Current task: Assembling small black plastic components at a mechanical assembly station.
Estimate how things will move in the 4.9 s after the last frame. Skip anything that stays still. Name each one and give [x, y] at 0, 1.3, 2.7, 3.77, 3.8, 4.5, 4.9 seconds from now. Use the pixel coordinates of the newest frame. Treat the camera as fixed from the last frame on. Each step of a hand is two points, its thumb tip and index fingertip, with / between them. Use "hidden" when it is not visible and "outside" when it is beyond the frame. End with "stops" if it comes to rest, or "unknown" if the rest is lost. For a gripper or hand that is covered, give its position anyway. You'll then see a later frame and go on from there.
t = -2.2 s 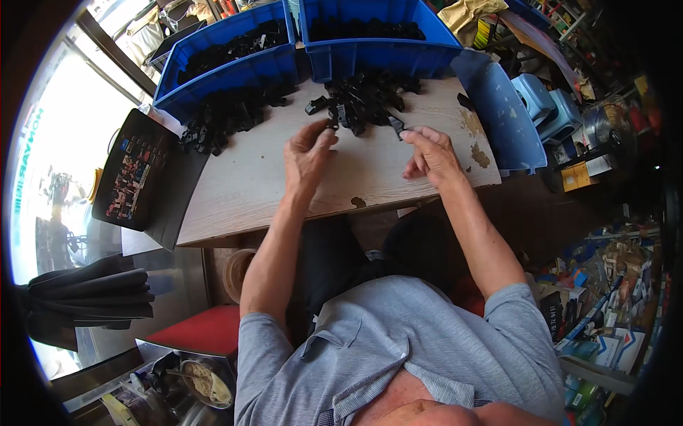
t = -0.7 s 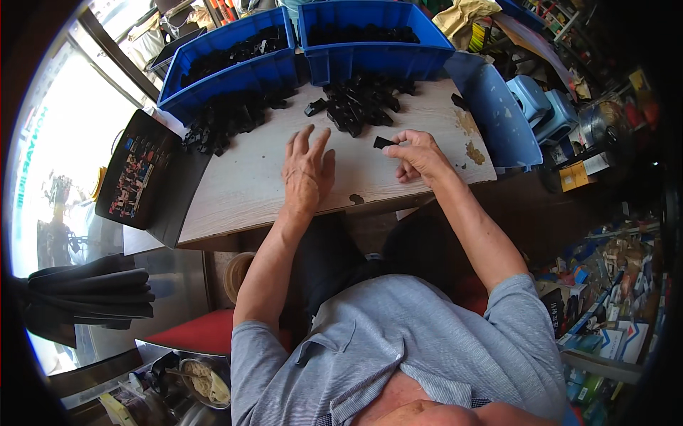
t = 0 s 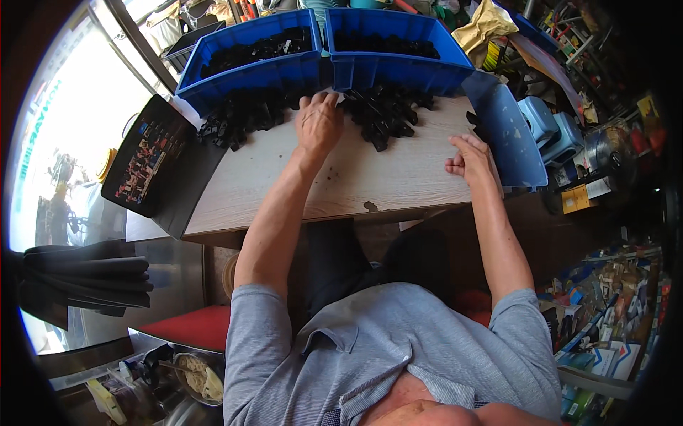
left hand: [337, 108]/[335, 96] [309, 113]/[303, 107] [353, 162]/[369, 150] [353, 172]/[364, 152] [352, 172]/[363, 153] [332, 131]/[336, 111] [307, 101]/[312, 94]
right hand: [452, 137]/[453, 138] [375, 142]/[376, 148] [366, 164]/[366, 155] [369, 168]/[361, 155] [369, 168]/[362, 155] [363, 167]/[366, 156] [362, 166]/[367, 157]

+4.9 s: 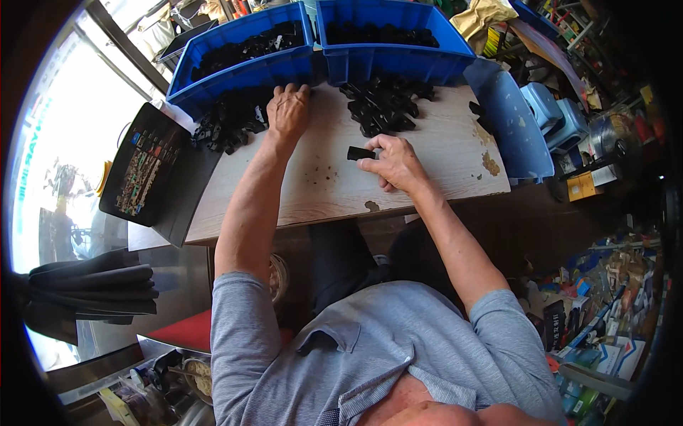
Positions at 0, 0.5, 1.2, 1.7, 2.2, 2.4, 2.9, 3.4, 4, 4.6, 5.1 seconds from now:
black plastic housing: [361, 153] [381, 144] hidden hidden hidden hidden hidden hidden hidden hidden hidden
black plastic insert: hidden [316, 113] [320, 127] [334, 132] [330, 138] [333, 139] [326, 136] [373, 153] hidden hidden hidden
black plastic housing: hidden hidden hidden hidden [391, 146] [392, 145] [389, 147] [386, 158] [390, 157] [406, 137] [474, 116]
black plastic insert: hidden hidden [283, 124] [283, 124] [283, 124] [283, 124] [283, 124] [283, 124] [283, 124] [277, 119] [310, 128]
left hand: [301, 99]/[306, 91] [308, 124]/[312, 109] [321, 135]/[322, 113] [328, 143]/[333, 129] [320, 145]/[329, 130] [325, 148]/[331, 133] [313, 138]/[311, 132] [358, 156]/[366, 143] [370, 169]/[386, 154] [287, 131]/[286, 120] [302, 127]/[299, 122]
right hand: [361, 164]/[366, 154] [383, 151]/[387, 145] [410, 123]/[415, 110] [395, 120]/[400, 120] [402, 142]/[407, 137] [398, 151]/[403, 134] [393, 157]/[396, 147] [388, 167]/[388, 157] [391, 167]/[387, 155] [412, 143]/[417, 142] [426, 119]/[430, 120]

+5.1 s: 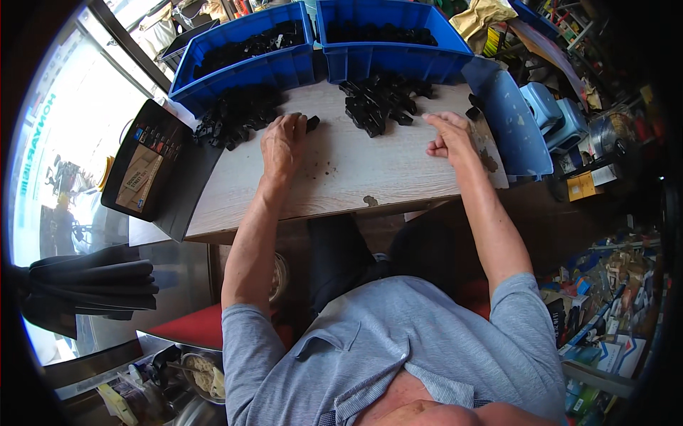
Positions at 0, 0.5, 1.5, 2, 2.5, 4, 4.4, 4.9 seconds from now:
black plastic insert: [312, 124] [331, 130] hidden hidden hidden hidden hidden hidden
black plastic housing: [402, 118] [396, 126] [400, 145] [405, 147] [393, 144] hidden hidden hidden
left hand: [304, 123]/[301, 118] [325, 139]/[326, 126] [385, 147]/[397, 137] [384, 163]/[399, 141] [239, 141]/[238, 127] [285, 141]/[281, 138] [295, 139]/[290, 131] [287, 138]/[284, 127]
right hand: [426, 116]/[430, 117] [399, 131]/[404, 128] [395, 154]/[396, 144] [399, 155]/[395, 146] [394, 152]/[399, 145] [385, 130]/[390, 120] [395, 124]/[399, 127] [397, 139]/[402, 127]

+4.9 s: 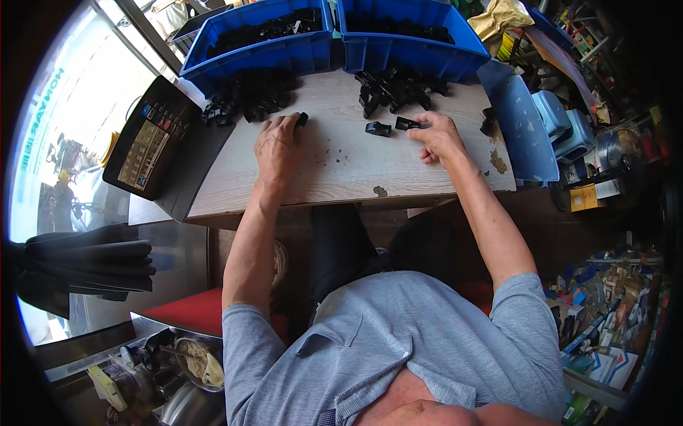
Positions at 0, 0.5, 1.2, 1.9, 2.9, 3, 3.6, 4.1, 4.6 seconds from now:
black plastic insert: [302, 119] [385, 142] hidden hidden hidden hidden hidden hidden hidden
black plastic housing: [407, 125] [399, 146] [405, 145] [412, 145] [411, 146] [411, 148] [417, 129] [475, 119] [457, 110]
left hand: [296, 125]/[294, 113] [370, 146]/[379, 132] [388, 153]/[403, 139] [397, 157]/[411, 141] [390, 166]/[409, 140] [390, 166]/[408, 140] [251, 131]/[260, 111] [266, 140]/[275, 119] [275, 139]/[280, 122]
right hand: [407, 133]/[412, 121] [400, 155]/[400, 143] [405, 158]/[401, 146] [406, 156]/[404, 147] [406, 159]/[403, 148] [406, 158]/[403, 148] [416, 135]/[421, 133] [481, 114]/[483, 115] [385, 127]/[393, 113]

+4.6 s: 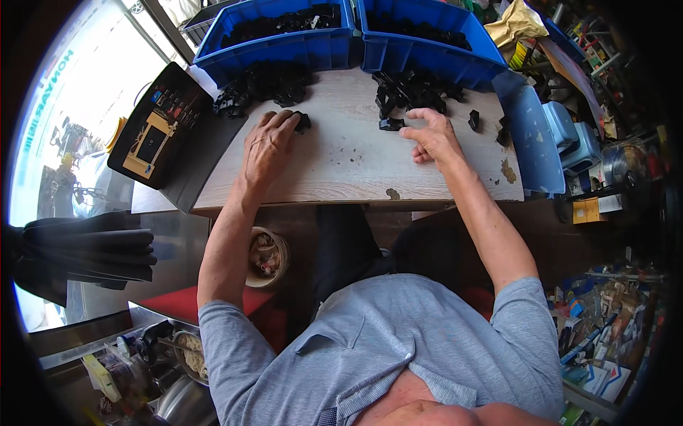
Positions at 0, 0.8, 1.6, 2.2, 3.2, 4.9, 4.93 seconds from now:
black plastic housing: [392, 125] [377, 129] [385, 147] [449, 121] hidden hidden hidden
black plastic insert: [298, 124] [367, 125] hidden hidden hidden hidden hidden
black plastic insert: [305, 119] [311, 113] [311, 113] [317, 110] [325, 113] hidden hidden
black plastic housing: hidden hidden hidden hidden [438, 112] [422, 147] [422, 146]
left hand: [290, 133]/[296, 117] [360, 131]/[361, 120] [365, 161]/[379, 142] [313, 116]/[313, 107] [321, 121]/[323, 108] [405, 157]/[420, 140] [405, 158]/[420, 140]
right hand: [402, 129]/[409, 116] [377, 139]/[378, 134] [378, 157]/[374, 146] [448, 127]/[450, 126] [442, 115]/[446, 118] [420, 157]/[417, 145] [420, 157]/[416, 145]

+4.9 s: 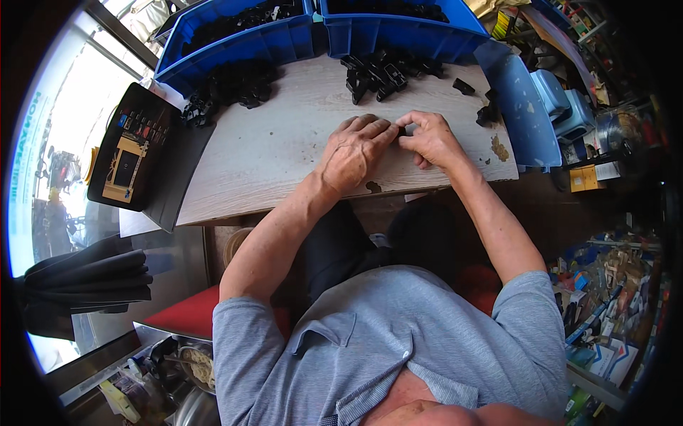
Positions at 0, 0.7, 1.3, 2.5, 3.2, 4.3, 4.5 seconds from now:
black plastic housing: [402, 130] [429, 105] hidden hidden hidden hidden hidden
black plastic insert: hidden hidden [257, 104] [354, 107] hidden hidden hidden
black plastic housing: hidden hidden [378, 105] [373, 113] [387, 117] hidden hidden
left hand: [384, 145]/[398, 125] [367, 94]/[363, 95] [255, 110]/[253, 99] [342, 113]/[349, 100] [368, 121]/[385, 112] [347, 115]/[351, 99] [298, 94]/[298, 80]
right hand: [402, 142]/[397, 129] [432, 113]/[437, 114] [426, 103]/[432, 107] [376, 123]/[378, 111] [381, 128]/[380, 116] [494, 94]/[497, 99] [472, 89]/[474, 94]

